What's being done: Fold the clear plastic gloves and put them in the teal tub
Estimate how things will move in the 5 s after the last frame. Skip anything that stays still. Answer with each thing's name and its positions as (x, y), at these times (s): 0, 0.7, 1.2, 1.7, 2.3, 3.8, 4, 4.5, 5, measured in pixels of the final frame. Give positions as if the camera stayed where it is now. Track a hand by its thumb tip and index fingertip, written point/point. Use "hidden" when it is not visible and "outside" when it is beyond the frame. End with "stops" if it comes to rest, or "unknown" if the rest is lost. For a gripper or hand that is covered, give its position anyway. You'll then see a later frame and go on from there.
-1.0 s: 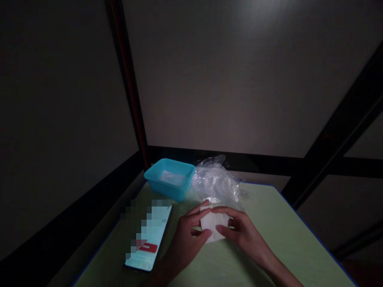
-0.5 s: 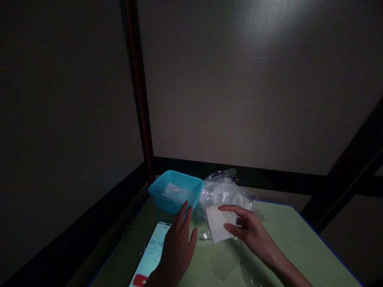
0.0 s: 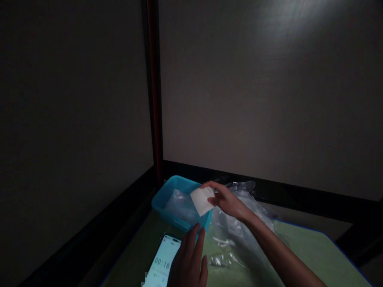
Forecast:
folded white tissue: (202, 200) hidden hidden (181, 204) (183, 201) stops
clear plastic glove: (235, 271) (235, 271) (235, 271) (235, 271) (235, 271) hidden hidden hidden outside
left hand: (195, 255)/(204, 230) (194, 257)/(205, 228) (193, 258)/(204, 227) (194, 259)/(205, 227) (197, 260)/(206, 227) outside outside outside outside
right hand: (209, 201)/(201, 189) (178, 192)/(176, 197) (179, 212)/(173, 209) (174, 191)/(173, 188) (213, 195)/(201, 198) unknown

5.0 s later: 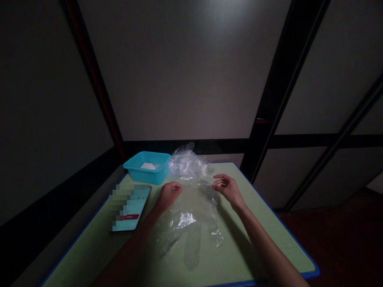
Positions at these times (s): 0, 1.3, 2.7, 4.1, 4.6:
clear plastic glove: (191, 217) (192, 215) (197, 226) (197, 219) (199, 218)
left hand: (186, 185)/(182, 189) (179, 217)/(187, 207) (181, 265)/(188, 226) (193, 212)/(196, 202) (192, 210)/(197, 202)
right hand: (210, 184)/(215, 178) (205, 219)/(191, 217) (210, 210)/(210, 196) (205, 186)/(204, 180) (206, 188)/(207, 179)

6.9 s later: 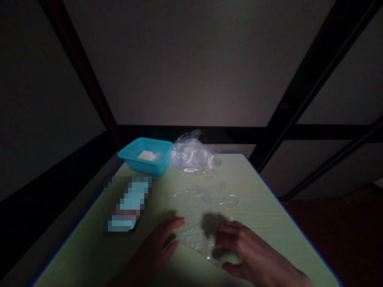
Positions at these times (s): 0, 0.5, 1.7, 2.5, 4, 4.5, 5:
clear plastic glove: (200, 217) (200, 214) (199, 212) (197, 211) hidden (208, 229) (209, 230)
left hand: (172, 239)/(183, 220) (170, 255)/(181, 227) (173, 237)/(181, 218) (171, 219)/(176, 197) unknown
right hand: (223, 264)/(216, 254) (228, 254)/(219, 262) (186, 273)/(181, 224) (218, 247)/(218, 212) unknown

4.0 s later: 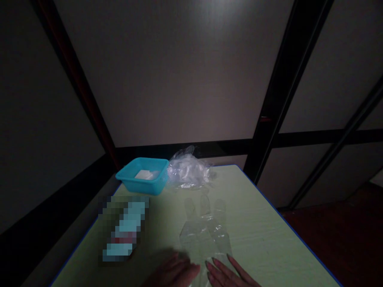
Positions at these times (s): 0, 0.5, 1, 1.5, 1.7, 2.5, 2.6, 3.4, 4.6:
clear plastic glove: hidden (207, 247) (208, 247) (209, 247) (210, 248) (209, 249) (209, 249) (208, 233) (206, 232)

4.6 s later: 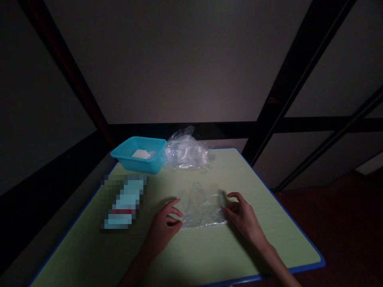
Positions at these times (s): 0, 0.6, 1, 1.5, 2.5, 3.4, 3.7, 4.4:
clear plastic glove: (202, 208) (203, 208) (202, 210) (204, 210) (212, 209) (204, 210) (205, 207) (202, 210)
left hand: (181, 224)/(181, 202) (184, 222)/(180, 200) (183, 226)/(182, 201) (181, 230)/(186, 206) (208, 229)/(212, 205) (200, 217)/(204, 199) (202, 219)/(200, 200) (191, 237)/(198, 225)
right hand: (225, 208)/(226, 199) (223, 207)/(224, 198) (222, 208)/(222, 197) (223, 204)/(224, 195) (220, 211)/(219, 196) (206, 218)/(203, 199) (206, 227)/(208, 204) (225, 227)/(214, 223)

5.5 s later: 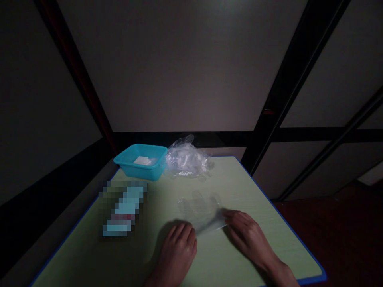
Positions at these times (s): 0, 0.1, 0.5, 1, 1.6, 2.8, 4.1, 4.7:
clear plastic glove: (202, 215) (204, 217) (214, 239) (196, 235) (192, 231) (191, 230) (191, 226) (189, 222)
left hand: (189, 238)/(195, 235) (186, 236)/(194, 237) (180, 228)/(181, 232) unknown
right hand: (230, 225)/(223, 226) (230, 224)/(224, 226) (242, 224)/(242, 233) (212, 211)/(216, 213) (210, 234)/(207, 231) (216, 243)/(216, 248) (214, 248)/(209, 243) (213, 241)/(215, 245)

